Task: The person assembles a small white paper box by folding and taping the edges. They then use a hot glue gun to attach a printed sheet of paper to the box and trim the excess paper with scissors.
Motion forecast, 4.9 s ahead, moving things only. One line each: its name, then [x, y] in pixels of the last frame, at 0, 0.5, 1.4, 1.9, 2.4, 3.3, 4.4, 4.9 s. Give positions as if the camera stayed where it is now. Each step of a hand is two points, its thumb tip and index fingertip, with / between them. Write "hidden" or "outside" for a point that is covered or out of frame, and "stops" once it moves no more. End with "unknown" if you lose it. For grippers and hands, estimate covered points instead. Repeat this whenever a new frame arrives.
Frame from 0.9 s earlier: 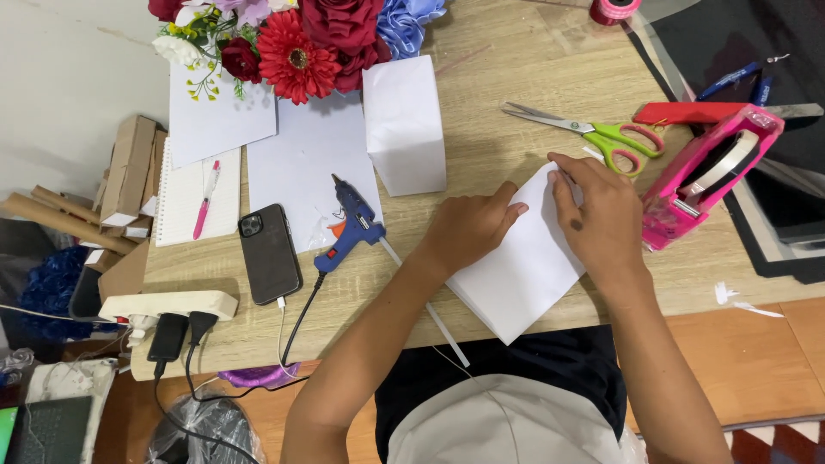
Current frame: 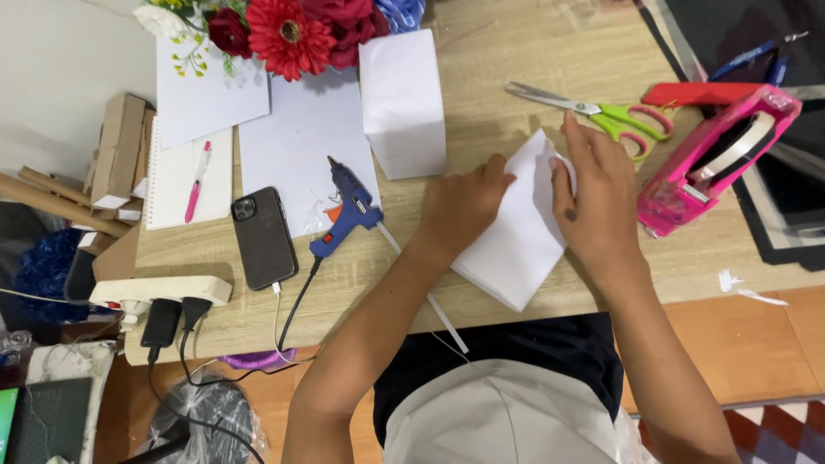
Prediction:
folded white paper sheet: [518, 226] [520, 217] [524, 202] [522, 200] [509, 201] [515, 206] outside outside
green-handled scissors: [596, 111] [596, 111] [596, 111] [596, 111] [596, 111] [596, 111] [564, 63] [532, 69]
left hand: [508, 178]/[493, 178] [495, 170]/[482, 175] [491, 168]/[478, 172] [542, 228]/[517, 177] [524, 249]/[492, 205] [496, 184]/[478, 176] outside outside
right hand: [553, 167]/[559, 126] [553, 183]/[580, 157] [493, 217]/[500, 179] [502, 235]/[502, 179] [522, 175]/[534, 141] [550, 175]/[552, 144] [561, 135]/[554, 105] [522, 136]/[468, 91]

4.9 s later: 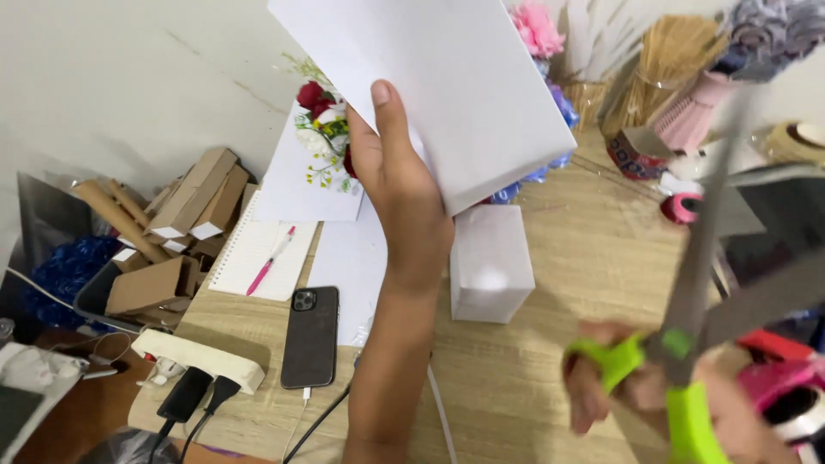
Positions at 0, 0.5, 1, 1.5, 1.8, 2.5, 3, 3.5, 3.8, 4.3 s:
folded white paper sheet: [436, 77] [518, 81] [540, 95] [589, 116] [594, 121] [583, 120] [577, 116] [598, 125] [608, 132] [637, 140]
green-handled scissors: [678, 343] [628, 343] [652, 314] [663, 310] [652, 315] [639, 318] [626, 316] [649, 308] [650, 311] [675, 302]
left hand: [381, 90]/[380, 52] [468, 83]/[436, 50] [487, 86]/[458, 57] [526, 95]/[497, 63] [535, 104]/[507, 73] [522, 104]/[498, 85] [517, 103]/[494, 78] [535, 110]/[525, 92] [546, 115]/[530, 90] [568, 125]/[558, 104]
right hand: [655, 392]/[606, 329] [679, 402]/[577, 342] [713, 374]/[594, 315] [700, 379]/[604, 317] [680, 403]/[597, 321] [661, 403]/[591, 327] [632, 398]/[583, 329] [663, 391]/[601, 320] [656, 395]/[603, 322] [685, 388]/[621, 311]

